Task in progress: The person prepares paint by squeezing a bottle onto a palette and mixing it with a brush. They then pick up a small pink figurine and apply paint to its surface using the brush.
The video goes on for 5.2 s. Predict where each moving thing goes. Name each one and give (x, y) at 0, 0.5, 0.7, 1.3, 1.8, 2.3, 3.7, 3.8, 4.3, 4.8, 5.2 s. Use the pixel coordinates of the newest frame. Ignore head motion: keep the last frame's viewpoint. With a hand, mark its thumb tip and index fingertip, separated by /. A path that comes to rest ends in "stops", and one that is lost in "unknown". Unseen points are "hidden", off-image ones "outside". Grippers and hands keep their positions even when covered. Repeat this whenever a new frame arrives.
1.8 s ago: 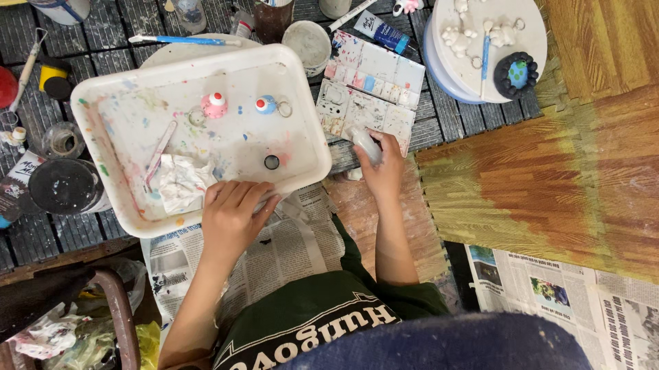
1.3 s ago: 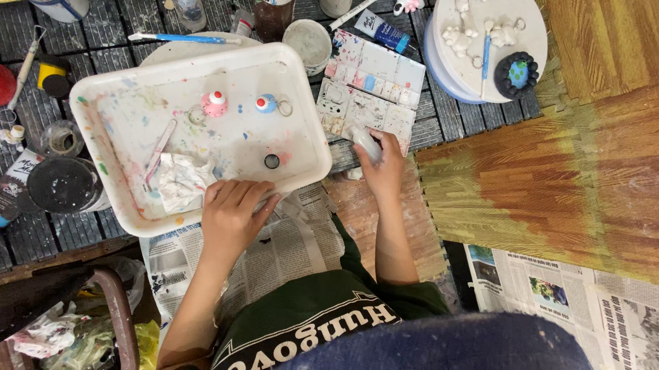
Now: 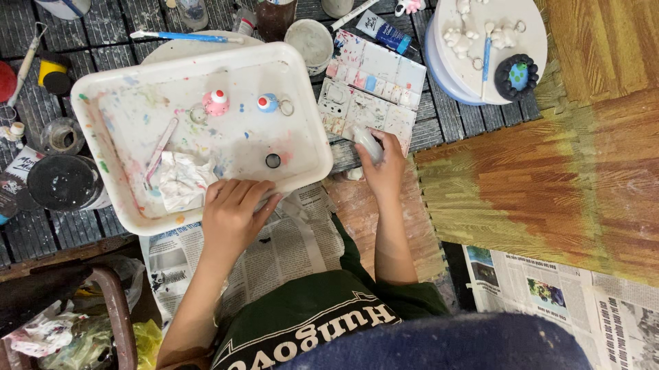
small clear squeeze bottle with black label: (368, 144) (368, 144) (368, 144) (370, 142) (371, 141) (375, 141) (363, 146) (361, 147) (341, 165) (267, 164) (144, 180)
left hand: (276, 195)/(266, 186) (276, 195)/(267, 186) (276, 195)/(267, 186) (275, 195)/(266, 186) (271, 197)/(265, 186) (271, 198)/(266, 187) (271, 198)/(266, 187) (272, 198)/(266, 186) (284, 187)/(269, 158) (271, 187)/(253, 160) (164, 191)/(122, 178)
right hand: (357, 144)/(372, 132) (357, 144)/(373, 132) (357, 144)/(372, 132) (361, 143)/(374, 130) (364, 142)/(374, 129) (372, 141)/(377, 128) (360, 152)/(368, 140) (360, 155)/(367, 142) (348, 166)/(354, 146) (283, 165)/(278, 138) (240, 143)/(228, 123)

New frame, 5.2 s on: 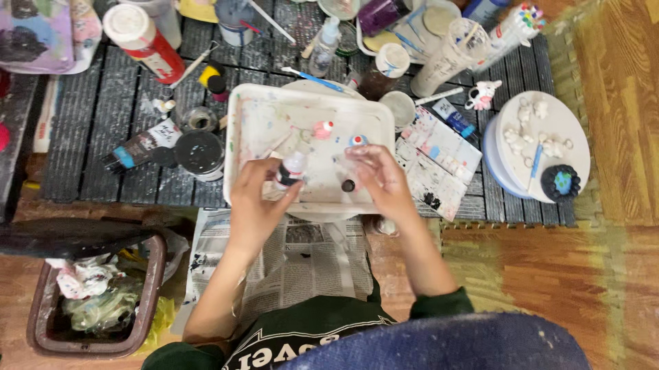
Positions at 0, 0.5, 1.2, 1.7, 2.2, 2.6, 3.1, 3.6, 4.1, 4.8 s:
small clear squeeze bottle with black label: (290, 171) (188, 127) (227, 114) (224, 115) (224, 114) (227, 120) (197, 135) (189, 150) (186, 130) (186, 130)
dark blue paintbrush with orange bristles: hidden hidden outside outside outside outside outside outside (335, 29) (347, 150)
left hand: (298, 184)/(279, 164) (208, 140)/(172, 123) (242, 128)/(216, 104) (239, 130)/(213, 106) (239, 127)/(214, 103) (240, 133)/(215, 109) (215, 145)/(184, 127) (210, 152)/(177, 138) (237, 181)/(213, 164) (286, 193)/(274, 181)
right hand: (359, 170)/(357, 152) (273, 60)/(264, 25) outside outside outside outside outside outside (320, 33)/(320, 33) (349, 144)/(350, 145)

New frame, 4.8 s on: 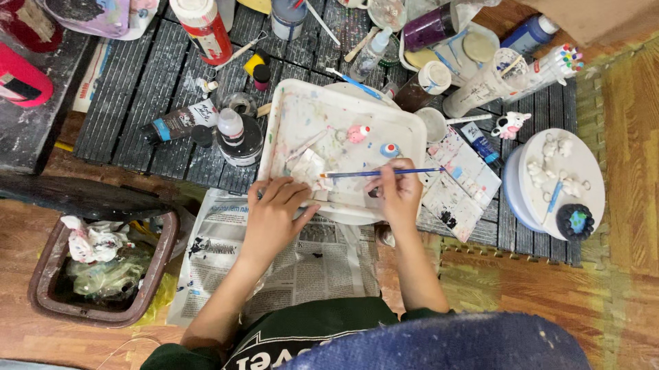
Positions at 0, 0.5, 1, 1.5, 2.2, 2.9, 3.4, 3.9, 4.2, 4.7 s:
small clear squeeze bottle with black label: (231, 127) (231, 127) (233, 138) (298, 164) (306, 164) (311, 165) (317, 164) (313, 176) (327, 188) (351, 201)
small black bottle cap: (374, 192) (374, 192) (374, 192) (374, 192) (374, 192) (374, 192) (374, 192) (374, 192) (387, 197) (390, 201)
dark blue paintbrush with orange bristles: (381, 173) (388, 166) (381, 187) (374, 188) (374, 192) (385, 189) (384, 192) (425, 200) (405, 190) (410, 188)
left hand: (316, 207)/(306, 193) (312, 211)/(307, 195) (241, 153)/(222, 120) (307, 177)/(287, 152) (319, 172)/(296, 155) (323, 174)/(300, 156) (327, 176)/(306, 153) (323, 188)/(305, 163) (335, 199)/(320, 173) (350, 214)/(350, 187)
right hand: (383, 167)/(384, 168) (392, 157)/(391, 159) (391, 190)/(385, 185) (387, 194)/(381, 188) (385, 199)/(379, 193) (399, 196)/(394, 190) (397, 200)/(392, 194) (399, 209)/(414, 208) (375, 203)/(396, 198) (374, 207)/(403, 202)

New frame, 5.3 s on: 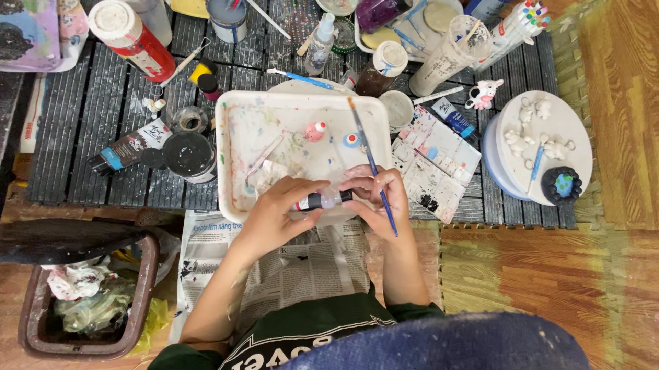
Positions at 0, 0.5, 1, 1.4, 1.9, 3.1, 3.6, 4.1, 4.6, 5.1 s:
small clear squeeze bottle with black label: (317, 199) (321, 198) (318, 193) (315, 192) (318, 200) (300, 200) (275, 196) (282, 192) (302, 188) (135, 123)
small black bottle cap: (346, 195) (345, 188) (345, 179) (341, 178) (346, 182) (330, 186) (321, 181) (312, 176) (324, 177) (122, 110)
dark blue paintbrush with orange bristles: (373, 166) (374, 159) (368, 152) (360, 154) (363, 155) (340, 157) (316, 154) (322, 152) (336, 152) (392, 179)
left hand: (316, 216)/(323, 184) (328, 211)/(327, 180) (328, 206)/(323, 173) (323, 200)/(325, 176) (312, 183)/(331, 200) (313, 212)/(308, 184) (285, 203)/(288, 180) (281, 200)/(289, 176) (290, 197)/(305, 179) (160, 114)/(138, 98)
right hand: (346, 204)/(374, 184) (344, 196)/(375, 176) (351, 172)/(368, 173) (345, 177)/(365, 174) (353, 186)/(375, 178) (325, 181)/(340, 182) (309, 166)/(315, 171) (316, 159)/(320, 164) (333, 157)/(332, 166) (406, 211)/(383, 185)

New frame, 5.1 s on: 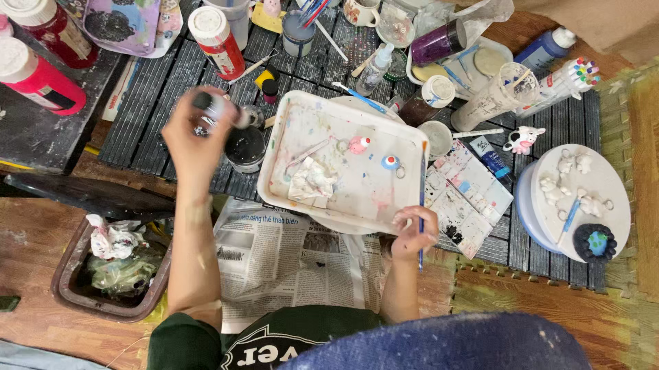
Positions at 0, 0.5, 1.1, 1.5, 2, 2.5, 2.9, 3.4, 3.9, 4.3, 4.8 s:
small clear squeeze bottle with black label: (209, 113) (226, 90) (233, 95) stops
small black bottle cap: (202, 101) (226, 81) (230, 85) stops
dark blue paintbrush with orange bristles: (422, 203) (423, 204) (441, 218) (512, 255) (481, 245) (485, 243) (483, 238) (503, 242) (513, 249) (507, 243) (440, 221)
left hand: (231, 109)/(217, 93) (243, 98)/(229, 76) (242, 106)/(221, 76) (341, 209)/(342, 190) (337, 223)/(335, 210) (337, 223)/(335, 213) (340, 224)/(337, 213) (343, 180)/(342, 164) (343, 165)/(342, 150) (350, 168)/(349, 147) (356, 160)/(363, 130)
right hand: (432, 236)/(412, 208) (435, 213)/(429, 203) (445, 220)/(445, 218) (520, 253)/(515, 261) (489, 245)/(484, 243) (485, 238)/(484, 239) (481, 230)/(480, 234) (510, 238)/(506, 239) (525, 246)/(521, 248) (525, 244)/(517, 242) (455, 220)/(454, 218)

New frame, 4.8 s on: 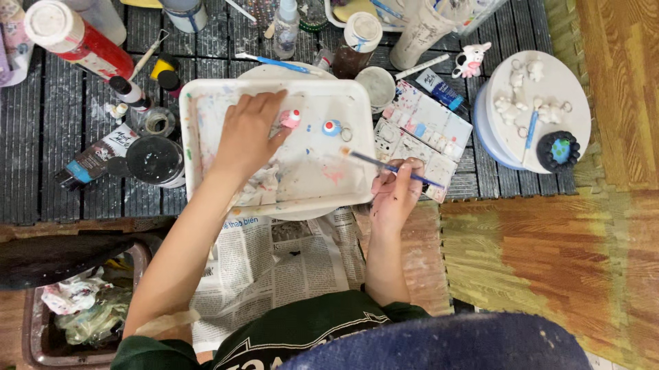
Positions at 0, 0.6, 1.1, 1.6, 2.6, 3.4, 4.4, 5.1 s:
dark blue paintbrush with orange bristles: (393, 170) (359, 155) (342, 150) (336, 153) (342, 156) (343, 160) (346, 160) (330, 169)
pink eyeball figurine keychain: (289, 118) (274, 156) (266, 168) (272, 167) (273, 169) (273, 167) (268, 165) (262, 162)
left hand: (286, 132)/(281, 95) (274, 174)/(269, 139) (265, 183)/(255, 153) (265, 179)/(271, 154) (262, 179)/(269, 153) (266, 180)/(269, 153) (261, 182)/(262, 152) (263, 177)/(255, 150)
right hand: (408, 164)/(406, 161) (359, 159)/(363, 155) (343, 147)/(340, 146) (335, 153)/(332, 149) (335, 157)/(333, 154) (336, 160)/(333, 158) (342, 157)/(339, 154) (323, 169)/(323, 166)

